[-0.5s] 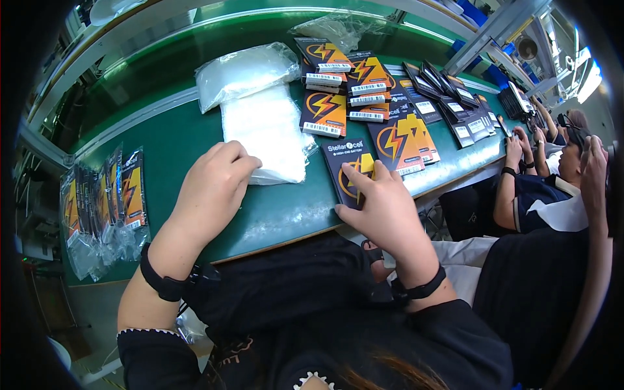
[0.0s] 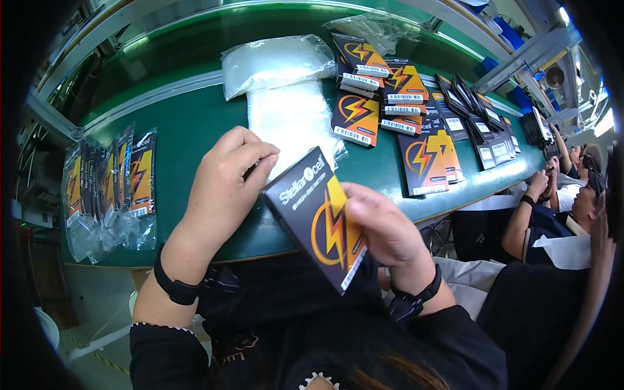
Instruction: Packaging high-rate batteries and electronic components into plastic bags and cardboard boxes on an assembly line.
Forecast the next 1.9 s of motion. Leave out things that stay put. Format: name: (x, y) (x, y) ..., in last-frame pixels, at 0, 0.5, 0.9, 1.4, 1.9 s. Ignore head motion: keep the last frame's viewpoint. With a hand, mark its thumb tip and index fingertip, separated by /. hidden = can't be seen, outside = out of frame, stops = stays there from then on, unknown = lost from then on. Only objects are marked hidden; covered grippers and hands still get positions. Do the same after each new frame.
black and orange battery box: (318, 218) (316, 217) (311, 210) (285, 188) (341, 177)
clear plastic bag: (290, 129) (290, 129) (294, 129) (248, 127) (324, 212)
left hand: (272, 160)/(274, 152) (259, 161)/(259, 154) (248, 170)/(252, 157) (259, 163)/(255, 139) (260, 187)/(295, 185)
right hand: (357, 198)/(322, 188) (332, 198)/(305, 169) (329, 193)/(317, 168) (306, 190)/(309, 188) (357, 210)/(353, 188)

